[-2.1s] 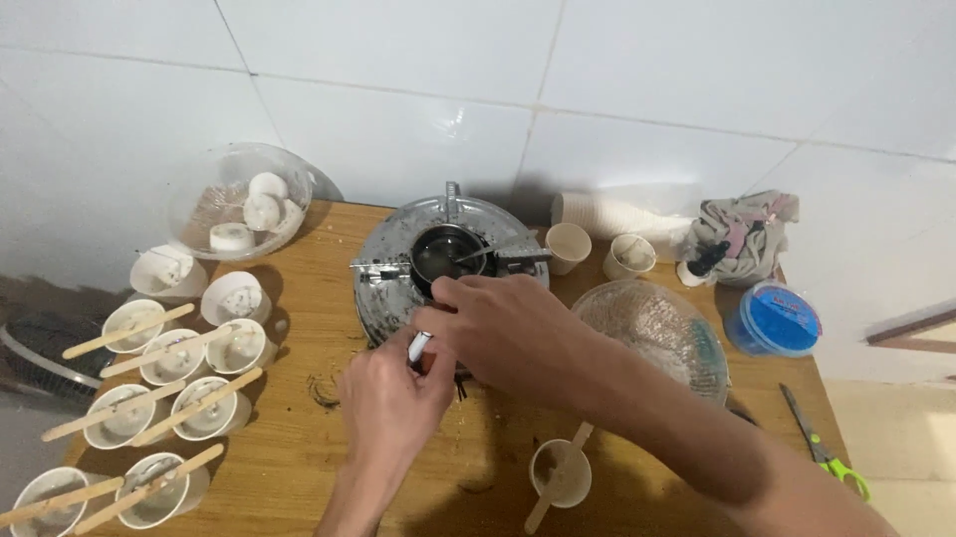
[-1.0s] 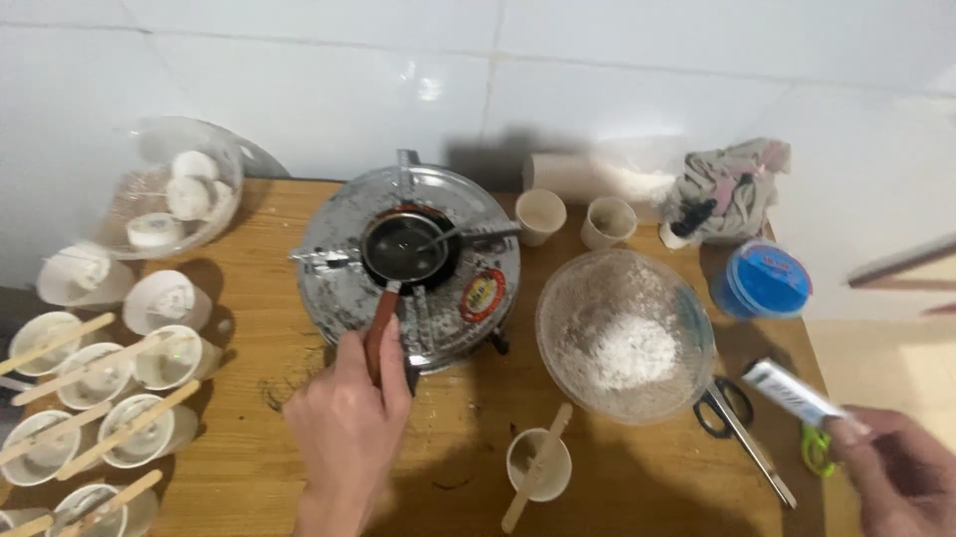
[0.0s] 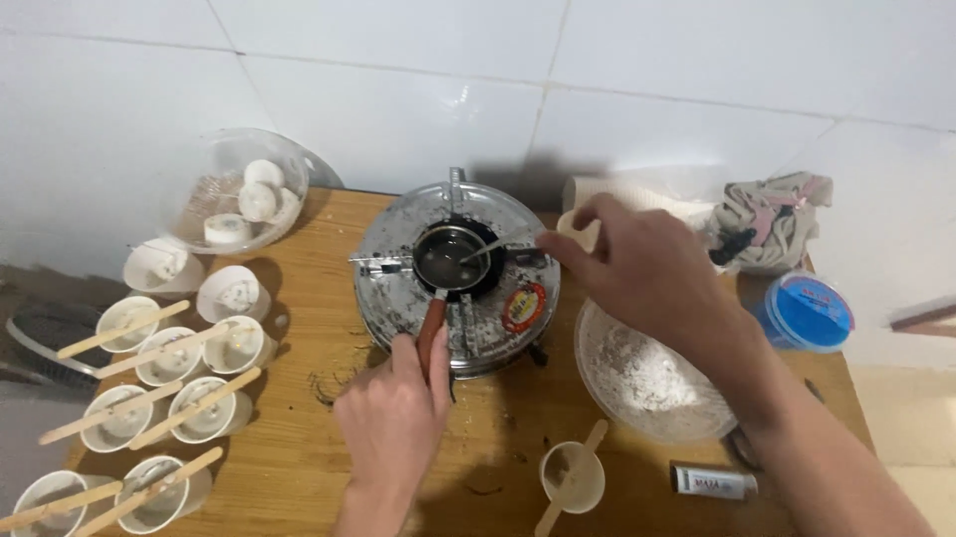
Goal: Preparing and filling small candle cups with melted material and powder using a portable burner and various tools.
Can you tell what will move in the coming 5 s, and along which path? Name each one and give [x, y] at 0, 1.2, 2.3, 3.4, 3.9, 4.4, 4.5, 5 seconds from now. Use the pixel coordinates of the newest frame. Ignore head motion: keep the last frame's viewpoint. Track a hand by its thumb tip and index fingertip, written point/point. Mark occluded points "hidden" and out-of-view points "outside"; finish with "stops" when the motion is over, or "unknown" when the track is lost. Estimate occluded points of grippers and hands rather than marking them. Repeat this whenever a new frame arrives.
right hand: [531, 239]/[573, 254] [520, 266]/[514, 254] [511, 273]/[503, 265] [533, 275]/[522, 264] [528, 297]/[513, 280] [552, 271]/[528, 263] [555, 286]/[535, 278] [506, 302]/[502, 284]

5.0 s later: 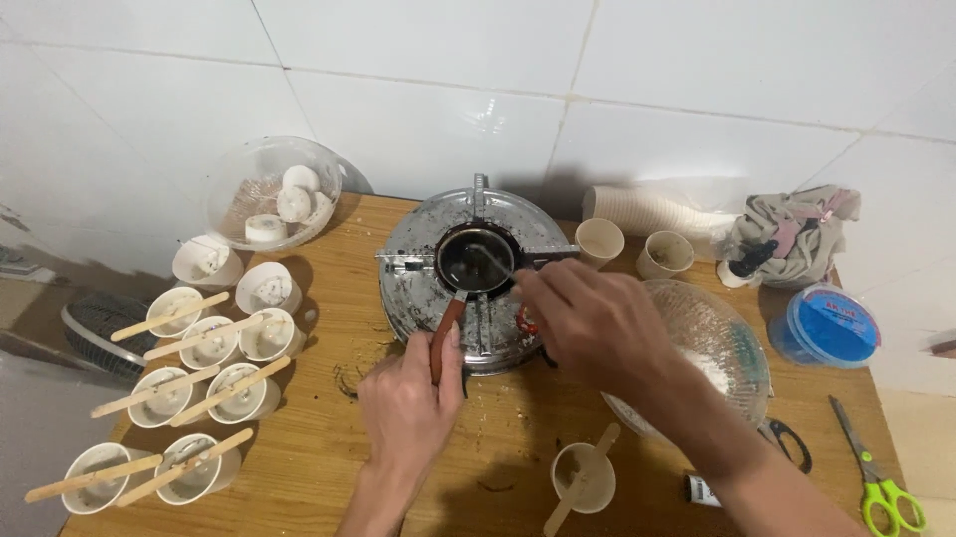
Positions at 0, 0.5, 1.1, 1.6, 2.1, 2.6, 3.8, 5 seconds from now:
metal spoon: [499, 264] [502, 263] [516, 258] [513, 273] [506, 232] [494, 240] [492, 246] [500, 254]
right hand: [519, 301]/[516, 284] [516, 303]/[513, 287] [541, 287]/[537, 271] [571, 297]/[542, 291] [556, 250]/[537, 236] [540, 233]/[517, 243] [536, 262]/[523, 256] [552, 284]/[535, 277]

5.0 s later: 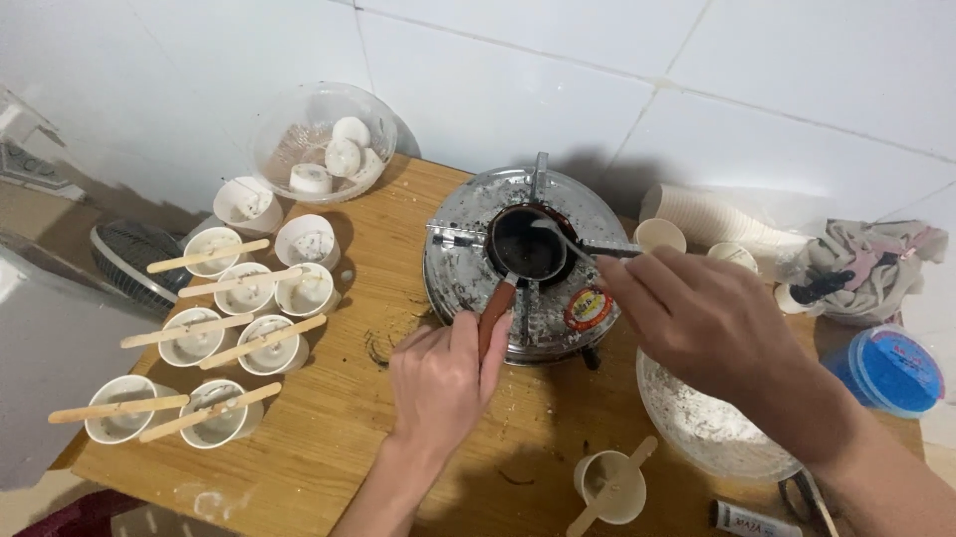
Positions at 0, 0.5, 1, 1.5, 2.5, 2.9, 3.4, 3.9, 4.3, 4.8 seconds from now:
metal spoon: [571, 245] [560, 248] [575, 256] [570, 279] [586, 252] [576, 256] [589, 253] [601, 256] [597, 264] [607, 259]
left hand: [506, 320]/[479, 353] [506, 319]/[480, 355] [508, 317]/[478, 352] [503, 319]/[489, 337] [488, 316]/[480, 331] stops
right hand: [622, 285]/[607, 276] [597, 285]/[595, 265] [617, 272]/[620, 273] [607, 289]/[610, 302] [618, 252]/[622, 274] [599, 258]/[598, 276] [619, 250]/[612, 261] [637, 257]/[641, 301] [638, 257]/[645, 307] [647, 249]/[686, 322]

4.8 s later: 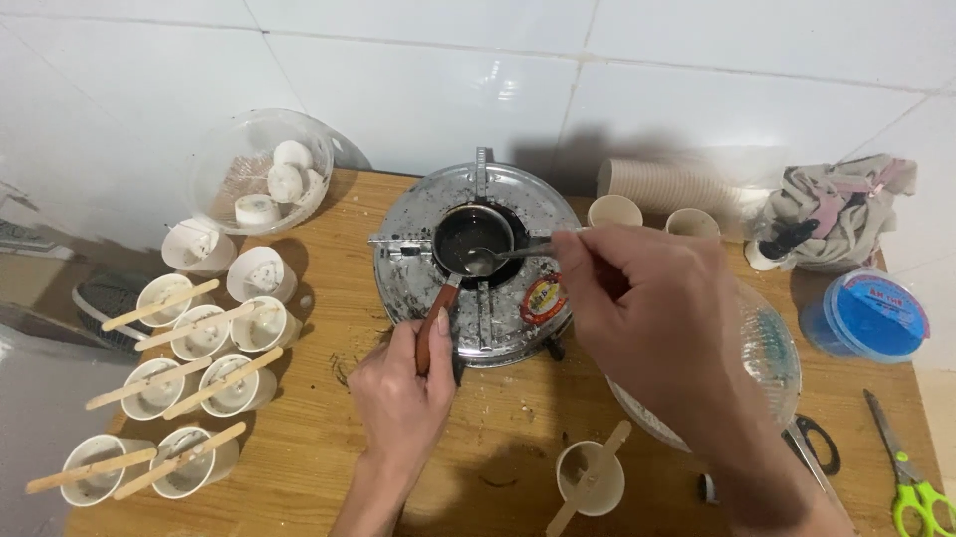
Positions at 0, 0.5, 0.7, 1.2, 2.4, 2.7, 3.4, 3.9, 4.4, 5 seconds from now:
metal spoon: [521, 254] [517, 258] [536, 252] [530, 246] [521, 250] [516, 230] [548, 239] [544, 264] [574, 271] [568, 258]
right hand: [560, 236]/[610, 306] [555, 245]/[588, 308] [578, 233]/[627, 311] [562, 236]/[604, 301] [552, 252]/[561, 261] [537, 246]/[541, 250] [597, 233]/[612, 272] [597, 291]/[595, 284] [629, 271]/[611, 283] [627, 266]/[613, 279]

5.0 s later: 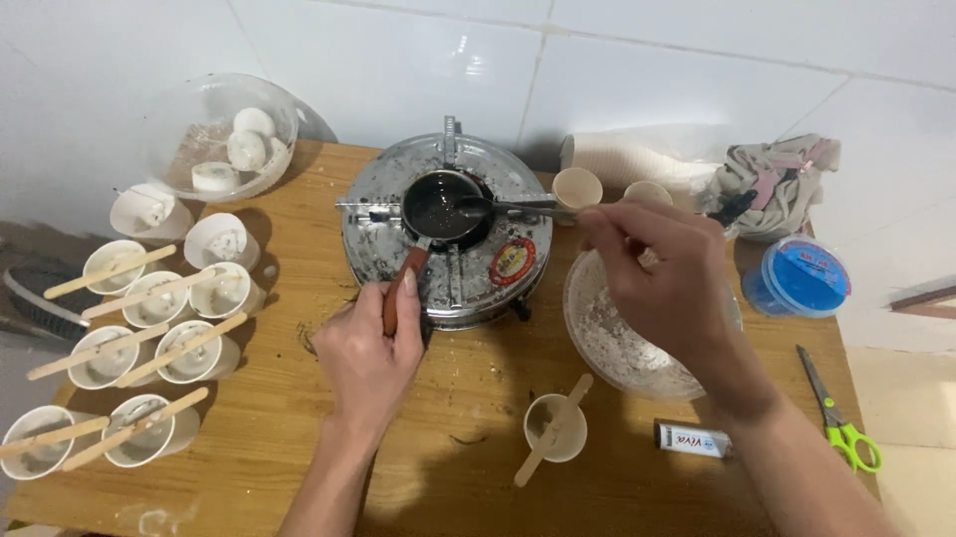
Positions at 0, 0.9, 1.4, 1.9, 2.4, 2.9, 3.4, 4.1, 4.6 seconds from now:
metal spoon: [533, 210] [761, 350] [747, 351] [684, 360] [662, 335] [653, 308] [650, 272] [586, 219] [500, 198]
small metal pot with wooden handle: [442, 207] [452, 213] [444, 216] [444, 214] [444, 211] [442, 213] [436, 209] [416, 212] [405, 213]
clear plastic bowl of white powder: [651, 318] [651, 318] [651, 318] [621, 313] [617, 309] [608, 311] stops
right hand: [587, 216]/[575, 229] [844, 388]/[815, 401] [801, 394]/[795, 417] [737, 375]/[707, 404] [721, 335]/[697, 376] [720, 306]/[702, 338] [719, 270]/[704, 293] [650, 204]/[639, 239] [555, 176]/[542, 207]

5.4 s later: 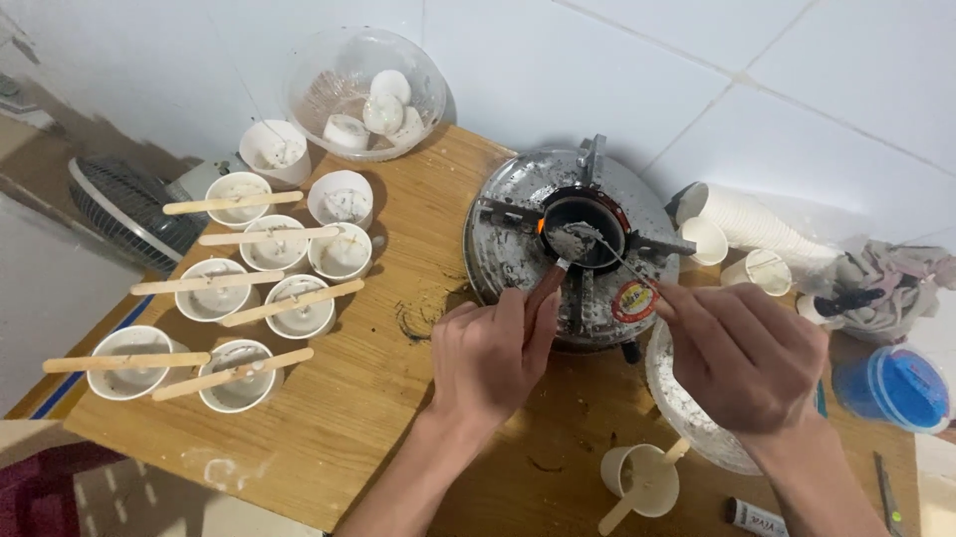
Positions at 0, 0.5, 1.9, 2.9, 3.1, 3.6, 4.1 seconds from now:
metal spoon: [621, 260] [693, 258] [762, 438] [738, 418] [736, 400] [737, 383] [769, 379]
right hand: [659, 300]/[661, 299] [775, 274]/[747, 300] [838, 483]/[800, 497] [809, 438]/[772, 475] [806, 410]/[770, 450] [808, 393]/[782, 434] [841, 391]/[806, 425]

